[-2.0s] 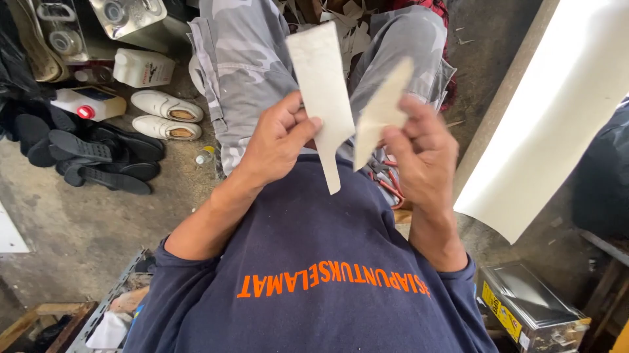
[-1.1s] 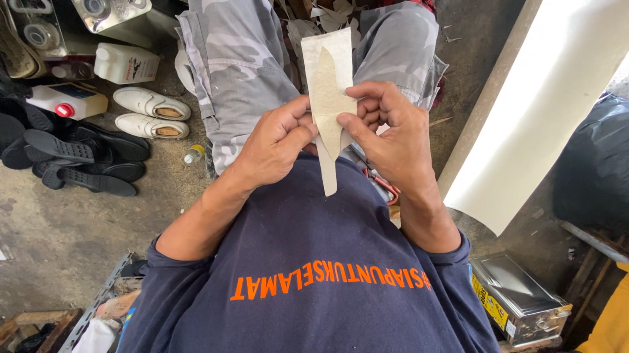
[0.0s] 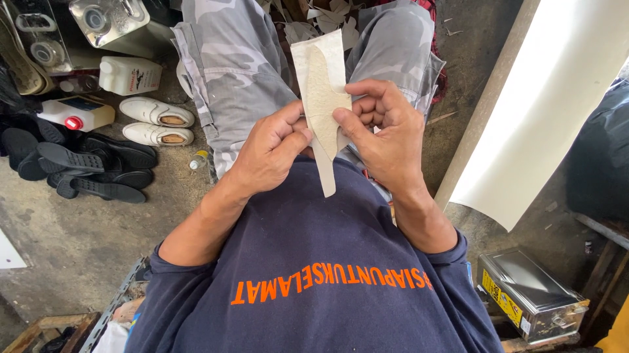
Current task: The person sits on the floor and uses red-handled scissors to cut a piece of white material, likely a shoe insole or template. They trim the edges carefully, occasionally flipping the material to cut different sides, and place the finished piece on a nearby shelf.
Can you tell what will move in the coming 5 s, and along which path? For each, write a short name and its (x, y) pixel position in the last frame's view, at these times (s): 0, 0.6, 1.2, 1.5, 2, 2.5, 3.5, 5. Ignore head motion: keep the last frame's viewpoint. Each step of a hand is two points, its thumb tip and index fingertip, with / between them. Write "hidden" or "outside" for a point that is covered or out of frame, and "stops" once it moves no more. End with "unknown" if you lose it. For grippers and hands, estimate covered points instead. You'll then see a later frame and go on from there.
white sheet material piece: (320, 90) (316, 96) (312, 99) (312, 100) (252, 60) (267, 52) (282, 74) (304, 91)
cream pointed pattern template: (324, 102) (320, 105) (315, 108) (313, 110) (257, 65) (265, 55) (282, 80) (313, 99)
red-handled scissors: (377, 181) (377, 181) (377, 181) (377, 181) (378, 175) (379, 181) (358, 169) (358, 167)
left hand: (309, 131)/(330, 108) (320, 128)/(326, 111) (322, 128)/(323, 114) (321, 131)/(326, 121) (273, 80)/(265, 57) (285, 66)/(278, 41) (308, 100)/(298, 90) (327, 120)/(322, 104)
right hand: (336, 109)/(351, 85) (332, 116)/(348, 90) (334, 117)/(341, 102) (333, 120)/(343, 110) (394, 190)/(395, 169) (358, 203)/(361, 191) (334, 191)/(342, 195) (343, 193)/(346, 189)

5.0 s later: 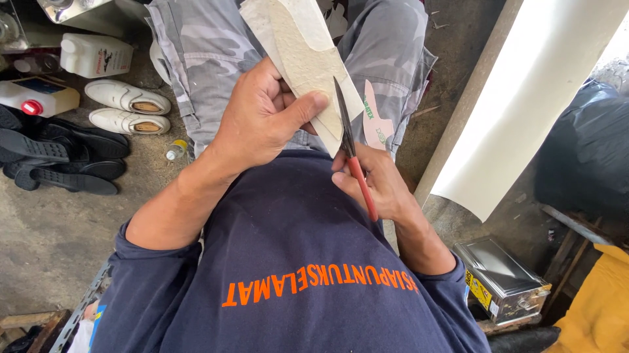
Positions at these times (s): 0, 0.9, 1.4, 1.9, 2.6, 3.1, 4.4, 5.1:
white sheet material piece: (300, 64) (311, 76) (313, 84) (313, 90) (315, 100) (325, 105) (304, 126) (306, 127)
cream pointed pattern template: (309, 74) (318, 91) (321, 99) (321, 105) (326, 113) (333, 114) (304, 131) (306, 133)
red-handled scissors: (351, 149) (354, 152) (359, 151) (361, 151) (363, 151) (364, 140) (342, 158) (346, 158)
left hand: (323, 96)/(317, 79) (330, 106)/(326, 84) (332, 113)/(327, 94) (333, 115)/(326, 100) (336, 112)/(327, 109) (340, 107)/(331, 106) (307, 133)/(297, 148) (312, 129)/(275, 141)
right hand: (336, 176)/(338, 173) (336, 173)/(340, 172) (335, 174)/(328, 170) (339, 173)/(346, 179) (334, 175)/(330, 164) (330, 165)/(329, 163) (333, 189)/(329, 177) (342, 181)/(356, 187)

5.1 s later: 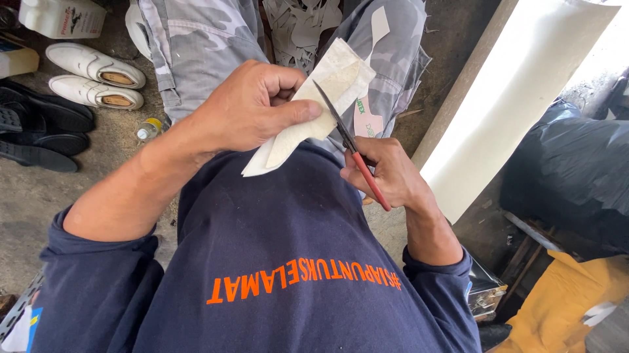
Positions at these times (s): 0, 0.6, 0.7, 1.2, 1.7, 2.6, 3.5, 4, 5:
white sheet material piece: (314, 106) (321, 116) (322, 115) (324, 117) (323, 118) (325, 128) (319, 159) (315, 156) (342, 147)
cream pointed pattern template: (314, 112) (320, 124) (321, 124) (323, 126) (326, 125) (330, 133) (323, 163) (319, 159) (339, 142)
red-handled scissors: (349, 143) (349, 142) (350, 141) (352, 141) (351, 135) (352, 119) (352, 144) (366, 141) (425, 96)
left hand: (321, 109)/(282, 117) (322, 118)/(309, 128) (325, 117)/(316, 125) (335, 118)/(332, 125) (336, 113)/(338, 120) (331, 122)/(332, 129) (328, 154)/(324, 163) (327, 148)/(318, 157) (337, 159)/(358, 143)
right hand: (342, 167)/(357, 174) (337, 175)/(335, 168) (338, 177)/(336, 168) (339, 174)/(335, 168) (323, 168)/(329, 173) (331, 153)/(334, 157) (328, 171)/(349, 175) (347, 162)/(360, 174) (371, 121)/(375, 111)

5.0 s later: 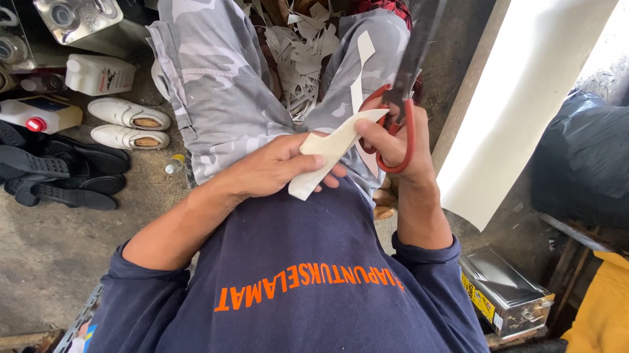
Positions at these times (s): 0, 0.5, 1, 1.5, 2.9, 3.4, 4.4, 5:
white sheet material piece: (329, 152) (331, 151) (331, 151) (327, 155) (319, 111) (294, 76) (307, 64) (312, 82)
red-handled scissors: (399, 96) (398, 105) (394, 104) (381, 108) (389, 115) (388, 127) (340, 148) (342, 147)
left hand: (324, 162)/(345, 146) (323, 158)/(341, 158) (323, 161)/(332, 148) (324, 170)/(332, 159) (322, 126)/(321, 121) (304, 99)/(299, 82) (316, 78)/(310, 69) (326, 97)/(321, 83)
right hand: (353, 125)/(357, 116) (353, 123)/(356, 125) (348, 126)/(356, 120) (336, 136)/(343, 123) (351, 138)/(360, 116) (370, 135)/(380, 141) (323, 170)/(334, 181) (324, 168)/(336, 180)

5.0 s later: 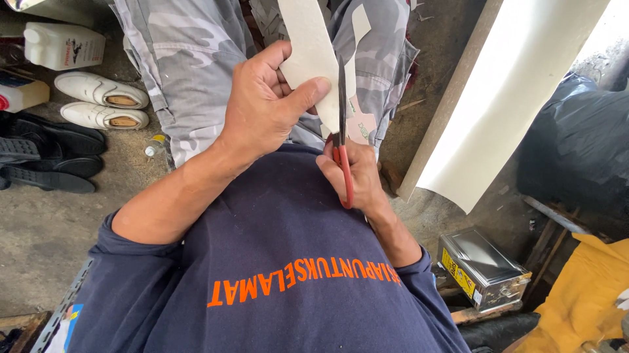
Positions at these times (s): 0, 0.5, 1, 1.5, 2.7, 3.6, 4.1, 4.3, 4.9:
white sheet material piece: (313, 64) (314, 75) (321, 100) (324, 109) (319, 137) (332, 90) (284, 64) (269, 37) (272, 37)
red-handled scissors: (341, 135) (358, 126) (341, 134) (346, 136) (344, 127) (374, 108) (344, 122) (324, 135) (323, 133)
left hand: (327, 82)/(322, 66) (328, 103)/(322, 86) (326, 99)/(321, 98) (330, 104)/(326, 107) (322, 113)/(316, 121) (307, 120)/(327, 104) (300, 84)/(297, 75) (284, 48)/(277, 38) (286, 47)/(277, 37)
right hand: (321, 158)/(334, 170) (341, 141)/(339, 136) (324, 160)/(336, 159) (332, 158)/(352, 167) (328, 149)/(340, 162) (333, 131)/(338, 138) (320, 147)/(318, 145) (310, 163)/(306, 159) (306, 160)/(306, 154)

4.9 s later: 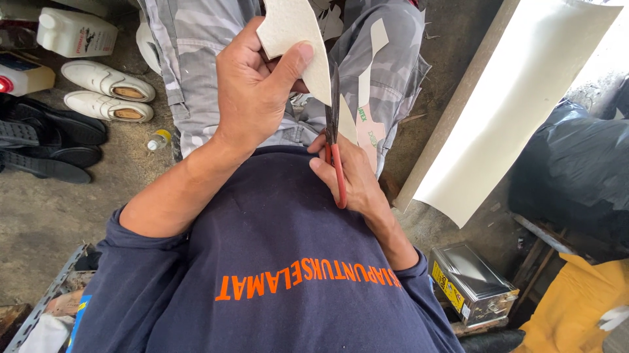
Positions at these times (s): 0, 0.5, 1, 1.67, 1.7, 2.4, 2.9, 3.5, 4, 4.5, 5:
white sheet material piece: (295, 37) (295, 39) (294, 41) (306, 58) (306, 58) (321, 86) (324, 96) (321, 116) (324, 131) (279, 68) outside
red-handled scissors: (332, 135) (332, 136) (332, 137) (339, 134) (337, 135) (339, 129) (346, 136) (343, 138) (349, 128) (423, 93) (413, 87)
left hand: (308, 48)/(299, 38) (309, 47)/(300, 40) (309, 49)/(300, 41) (320, 68)/(313, 61) (319, 68)/(313, 60) (324, 97)/(323, 86) (326, 104)/(331, 89) (326, 105)/(325, 107) (334, 118)/(329, 120) (257, 49)/(284, 62) outside
right hand: (314, 160)/(313, 155) (312, 162)/(312, 156) (316, 159)/(325, 171) (318, 152)/(332, 170) (319, 151)/(333, 171) (318, 149)/(329, 155) (328, 154)/(345, 169) (327, 160)/(340, 172) (334, 151)/(343, 165) (399, 106)/(404, 115) (400, 89)/(418, 85)

